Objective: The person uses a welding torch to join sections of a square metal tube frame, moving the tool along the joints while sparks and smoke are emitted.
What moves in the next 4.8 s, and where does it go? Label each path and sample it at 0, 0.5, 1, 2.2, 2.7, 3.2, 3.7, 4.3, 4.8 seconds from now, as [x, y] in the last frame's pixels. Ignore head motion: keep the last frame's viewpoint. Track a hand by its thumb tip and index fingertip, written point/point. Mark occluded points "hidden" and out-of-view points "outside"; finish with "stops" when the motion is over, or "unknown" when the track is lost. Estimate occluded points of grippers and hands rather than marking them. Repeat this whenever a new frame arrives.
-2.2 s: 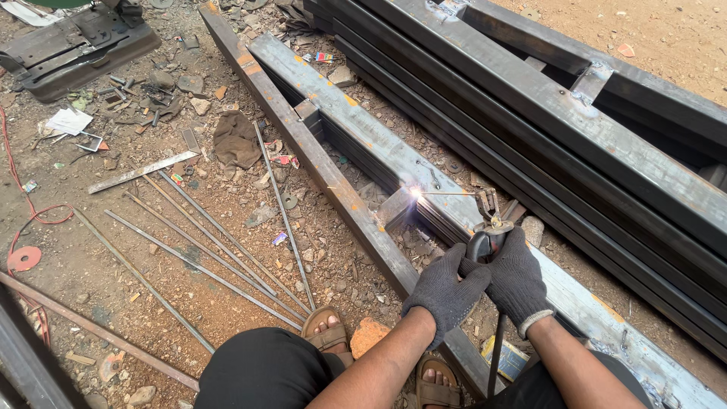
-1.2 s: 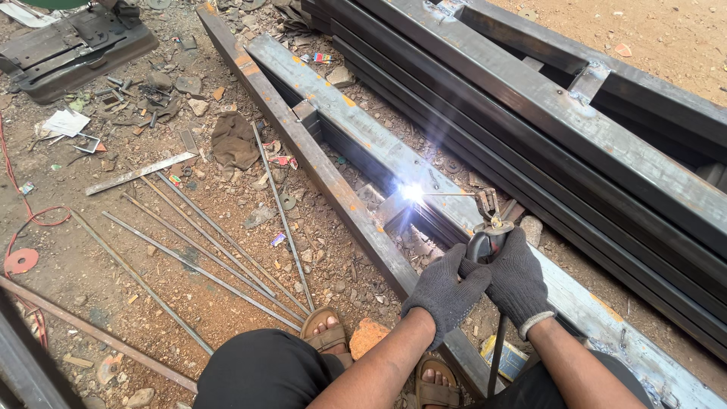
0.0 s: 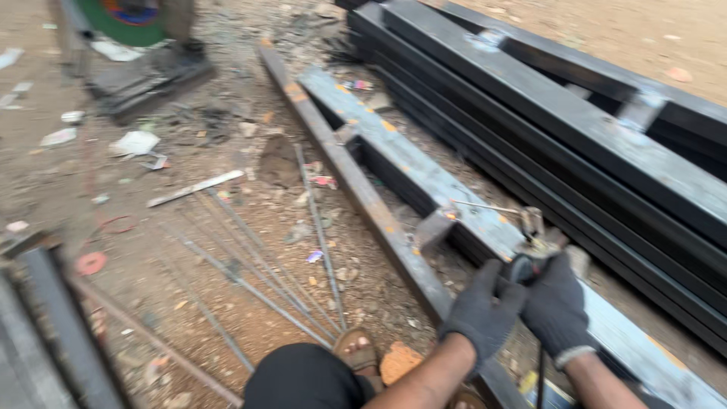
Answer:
welding electrode holder with rod: [532, 257] [503, 248] [501, 248] [504, 248] [506, 248] [503, 249] [502, 249] [536, 253] [523, 257]
left hand: [523, 289]/[511, 283] [505, 285]/[491, 274] [503, 285]/[487, 278] [507, 287]/[482, 264] [510, 286]/[484, 265] [505, 287]/[487, 273] [504, 289]/[483, 269] [501, 289]/[464, 250] [500, 270]/[498, 278]
right hand: [504, 280]/[542, 268] [472, 268]/[514, 262] [468, 273]/[514, 266] [470, 273]/[515, 265] [473, 273]/[520, 263] [470, 273]/[516, 262] [467, 277]/[514, 264] [499, 260]/[524, 275] [495, 266]/[525, 276]

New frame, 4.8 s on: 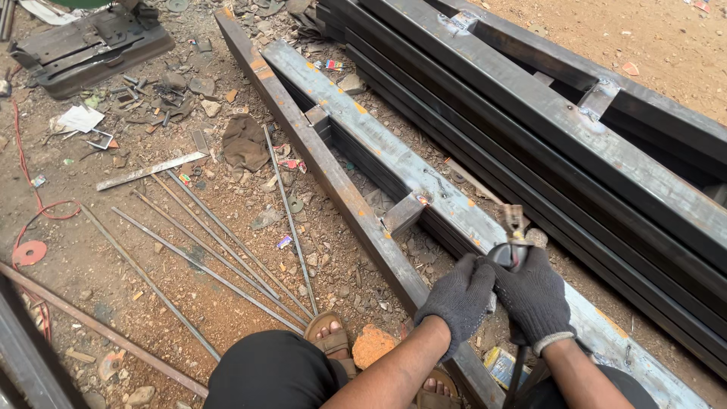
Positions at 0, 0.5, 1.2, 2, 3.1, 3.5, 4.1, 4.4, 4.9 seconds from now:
welding electrode holder with rod: [512, 249] [494, 264] [500, 261] stops
left hand: [490, 261]/[487, 270] [497, 274]/[483, 285] [498, 273]/[486, 289] [500, 270]/[488, 291] [499, 273]/[489, 289] [497, 272]/[486, 288] [501, 271]/[489, 290] [502, 273]/[489, 292] [501, 270]/[487, 282]
right hand: [484, 257]/[513, 268] [485, 279]/[513, 276] [492, 276]/[516, 271] [489, 276]/[517, 272] [486, 277]/[513, 278] stops

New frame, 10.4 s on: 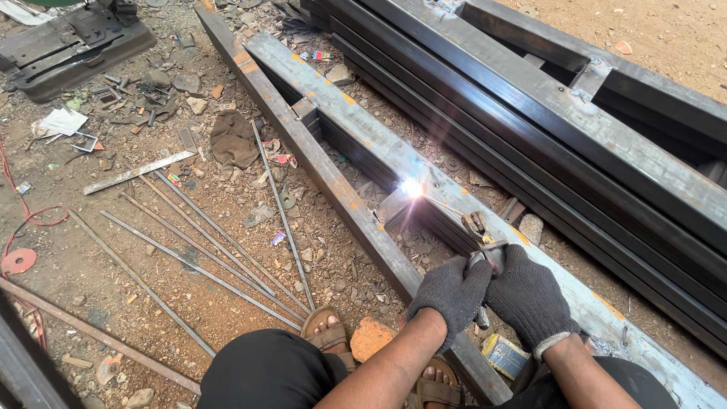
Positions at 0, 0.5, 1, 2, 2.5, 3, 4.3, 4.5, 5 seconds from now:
welding electrode holder with rod: [491, 250] [491, 246] [476, 246] [484, 250] [486, 250] [485, 250] [438, 277] [433, 287] [432, 285]
left hand: [490, 261]/[474, 278] [493, 258]/[476, 270] [475, 260]/[467, 273] [483, 263]/[469, 272] [485, 261]/[471, 274] [485, 262]/[472, 276] [424, 323]/[416, 324] [425, 348]/[412, 341] [422, 346]/[411, 331]
right hand: [481, 265]/[507, 268] [483, 261]/[507, 257] [473, 261]/[493, 258] [475, 266]/[502, 262] [479, 265]/[503, 262] [477, 261]/[500, 260] [437, 309]/[463, 259] [426, 324]/[451, 255] [430, 316]/[459, 250]

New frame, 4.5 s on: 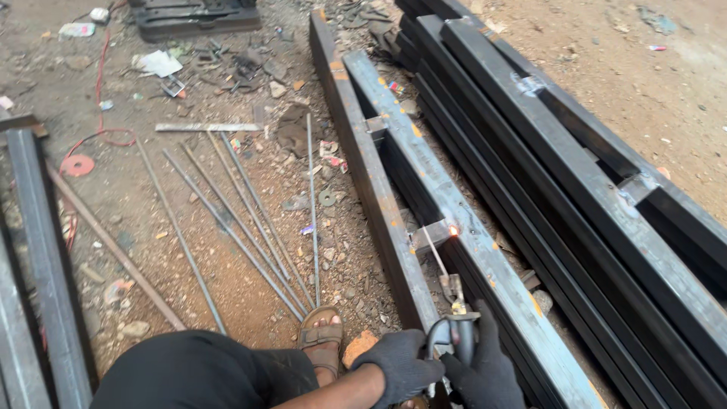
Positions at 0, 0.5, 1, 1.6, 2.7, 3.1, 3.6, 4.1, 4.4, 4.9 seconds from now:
welding electrode holder with rod: [460, 319] [458, 317] [457, 319] [454, 310] [463, 310] [423, 318] [451, 303] stops
left hand: [439, 370]/[422, 362] [437, 368]/[425, 353] [439, 365]/[430, 356] [436, 351]/[438, 337] [453, 335]/[444, 337] [433, 360]/[414, 351] [429, 348]/[418, 335] [428, 339]/[419, 335] [430, 349]/[419, 337] [430, 351]/[417, 338]
right hand: [441, 351]/[484, 297] [446, 346]/[490, 296] [444, 342]/[487, 294] [441, 333]/[480, 290] [465, 310]/[464, 314] [428, 349]/[439, 287] [431, 324]/[468, 293] stops

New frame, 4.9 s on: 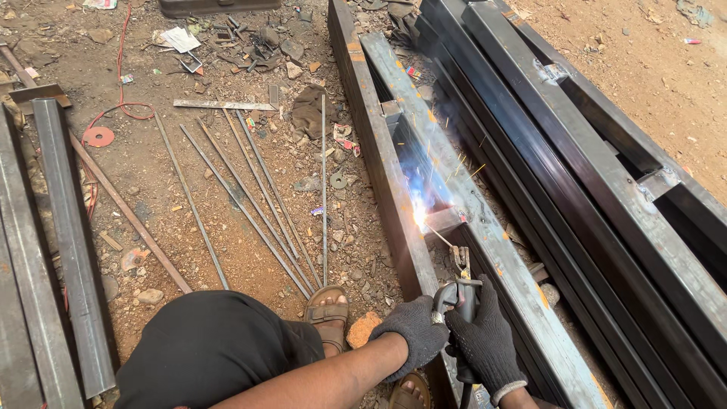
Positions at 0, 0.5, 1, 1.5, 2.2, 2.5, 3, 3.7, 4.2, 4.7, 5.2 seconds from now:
welding electrode holder with rod: [465, 286] [465, 287] [467, 283] [475, 292] [464, 294] [464, 294] [464, 293] [466, 293] [464, 293] [444, 295] [428, 292]
left hand: [443, 333]/[430, 320] [443, 328]/[427, 316] [445, 315]/[432, 312] [453, 333]/[438, 318] [450, 333]/[436, 325] [451, 331]/[437, 318] [451, 333]/[438, 317] [452, 334]/[435, 319] [453, 335]/[435, 319] [443, 315]/[423, 306] [430, 319]/[413, 305]
right hand: [445, 308]/[481, 278] [442, 310]/[478, 278] [452, 308]/[484, 270] [440, 294]/[478, 300] [432, 298]/[466, 307] [430, 301]/[468, 304] [431, 297]/[469, 300] [433, 297]/[471, 304] [434, 297]/[468, 306] [436, 311]/[461, 283] [422, 314]/[444, 280]

